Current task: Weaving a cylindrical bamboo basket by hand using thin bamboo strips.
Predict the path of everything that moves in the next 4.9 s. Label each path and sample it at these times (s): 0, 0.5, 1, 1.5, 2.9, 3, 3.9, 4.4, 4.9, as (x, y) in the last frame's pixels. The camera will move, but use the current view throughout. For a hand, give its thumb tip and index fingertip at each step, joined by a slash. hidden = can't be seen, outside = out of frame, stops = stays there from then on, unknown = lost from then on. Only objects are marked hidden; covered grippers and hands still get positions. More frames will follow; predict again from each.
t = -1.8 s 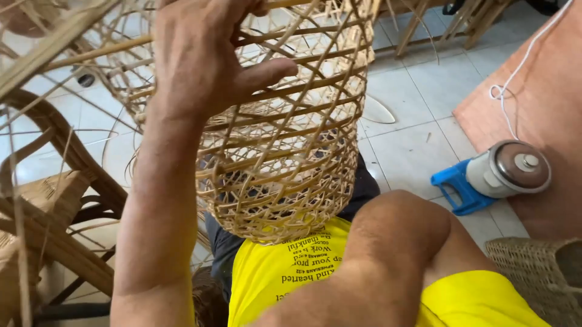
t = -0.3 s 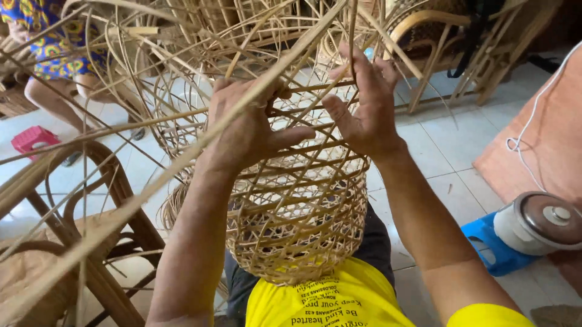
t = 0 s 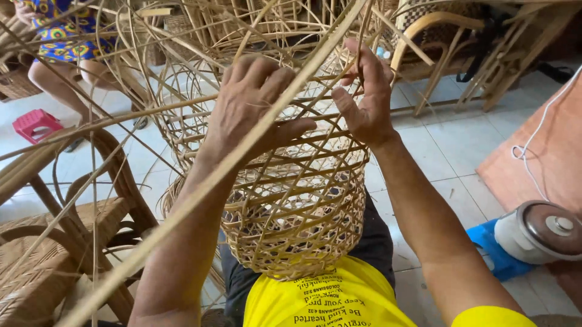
open-weave cylindrical bamboo basket: (289, 168) (283, 167) (295, 169) (296, 161) (278, 163) (279, 163) (285, 171) (284, 173) (289, 171)
left hand: (318, 130)/(290, 77) (260, 91)/(231, 96) (265, 96)/(248, 85) (290, 113)/(263, 94) (261, 137)/(243, 69) (256, 138)/(254, 76) (280, 141)/(262, 95) (290, 133)/(263, 98) (292, 141)/(253, 101)
right hand: (335, 88)/(351, 40) (337, 88)/(350, 58) (386, 147)/(378, 139) (381, 113)/(390, 94) (301, 94)/(308, 81) (304, 91)/(309, 82) (305, 106)/(297, 81) (303, 107)/(299, 76) (378, 120)/(384, 103)

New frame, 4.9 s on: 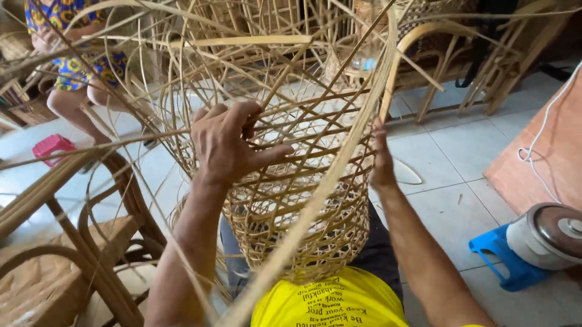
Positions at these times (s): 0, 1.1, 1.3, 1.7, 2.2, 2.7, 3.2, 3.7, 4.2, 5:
open-weave cylindrical bamboo basket: (291, 182) (285, 172) (284, 169) (293, 173) (281, 177) (293, 165) (288, 177) (280, 183) stops
left hand: (292, 152)/(255, 116) (281, 135)/(251, 113) (285, 140)/(255, 115) (292, 141)/(259, 114) (280, 129)/(252, 106) (283, 140)/(250, 119) (291, 151)/(254, 124) (285, 158)/(255, 122) (280, 152)/(260, 116) (274, 160)/(266, 131)
right hand: (376, 131)/(382, 114) (349, 41)/(328, 39) (344, 30)/(330, 19) outside (455, 61)/(445, 61) (360, 155)/(362, 140) (304, 126)/(286, 110) (284, 124)/(282, 110) (293, 122)/(284, 111) (296, 123)/(293, 120)

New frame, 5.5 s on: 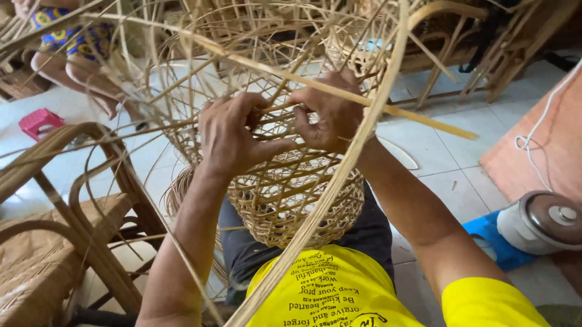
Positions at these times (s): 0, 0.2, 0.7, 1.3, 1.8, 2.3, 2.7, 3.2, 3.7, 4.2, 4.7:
open-weave cylindrical bamboo basket: (289, 159) (300, 156) (290, 160) (284, 163) (274, 165) (280, 155) (285, 147) (297, 141) (299, 141) (280, 162) (278, 165)
left hand: (293, 148)/(271, 110) (298, 142)/(262, 107) (296, 136)/(260, 105) (278, 113)/(244, 91) (276, 124)/(248, 87) (97, 127)/(68, 118) outside outside (34, 141)/(39, 128) (54, 165)/(43, 145) (195, 128)/(194, 100)
right hand: (301, 105)/(294, 103) (313, 120)/(304, 108) (373, 103)/(366, 99) (283, 105)/(274, 86) (279, 85)/(283, 79) (314, 59)/(314, 62) (327, 41)/(331, 42) (350, 40)/(352, 42) (348, 51)/(348, 53) (271, 97)/(272, 70) (272, 93)/(277, 87)

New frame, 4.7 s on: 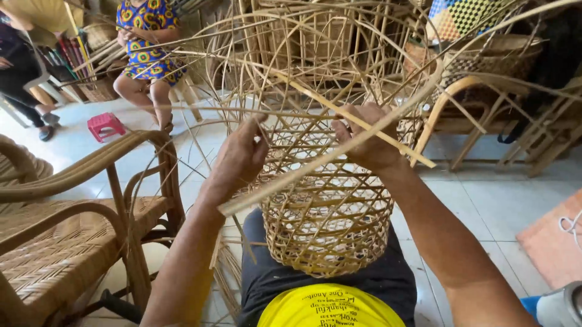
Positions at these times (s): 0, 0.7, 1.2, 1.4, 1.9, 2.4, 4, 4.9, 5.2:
open-weave cylindrical bamboo basket: (326, 186) (323, 190) (329, 183) (331, 184) (331, 178) stops
left hand: (262, 141)/(267, 117) (292, 61)/(301, 87) (345, 50)/(359, 71) (350, 47)/(358, 50) (331, 40)/(320, 71) (319, 24)/(300, 36) unknown
right hand: (333, 123)/(338, 118) (335, 113)/(337, 112) (334, 114)/(339, 121) (334, 112)/(338, 118) (334, 107)/(341, 115) (333, 111)/(343, 120) (331, 107)/(339, 118) (329, 104)/(332, 111) (332, 101)/(338, 115)

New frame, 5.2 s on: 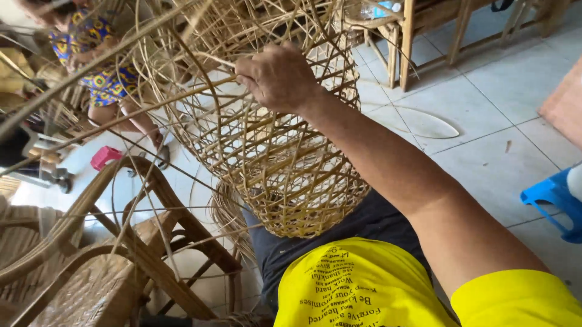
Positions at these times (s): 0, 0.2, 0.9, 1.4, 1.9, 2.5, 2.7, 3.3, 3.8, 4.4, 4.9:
open-weave cylindrical bamboo basket: (280, 145) (281, 148) (261, 161) (267, 163) (262, 168) (264, 165) (266, 162) (264, 167) (262, 169) (266, 164) (264, 168)
right hand: (239, 69)/(255, 80) (241, 76)/(255, 86) (268, 86)/(251, 73) (267, 87)/(251, 85) (252, 89)/(257, 94) (292, 91)/(254, 86) (297, 91)/(253, 75) (268, 95)/(262, 91) (281, 89)/(272, 92) (283, 82)/(262, 82) (213, 25)/(213, 19)

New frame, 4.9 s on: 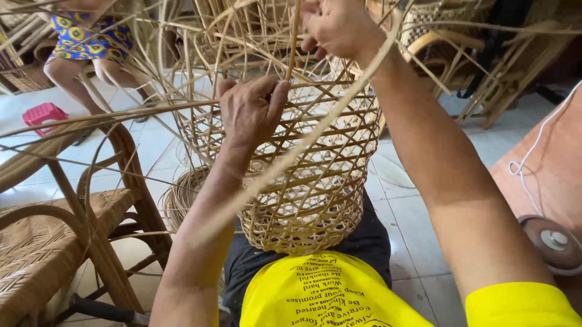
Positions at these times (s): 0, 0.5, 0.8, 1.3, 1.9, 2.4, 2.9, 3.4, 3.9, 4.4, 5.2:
left hand: (285, 78)/(278, 104) (275, 72)/(282, 80) (274, 67)/(277, 85) (283, 65)/(275, 80) (273, 71)/(272, 86) (296, 101)/(275, 94) (305, 119)/(278, 101) (305, 116)/(280, 99) (309, 118)/(282, 102) (314, 133)/(290, 82) (312, 131)/(292, 81)
right hand: (295, 22)/(295, 18) (280, 30)/(283, 56) outside unknown

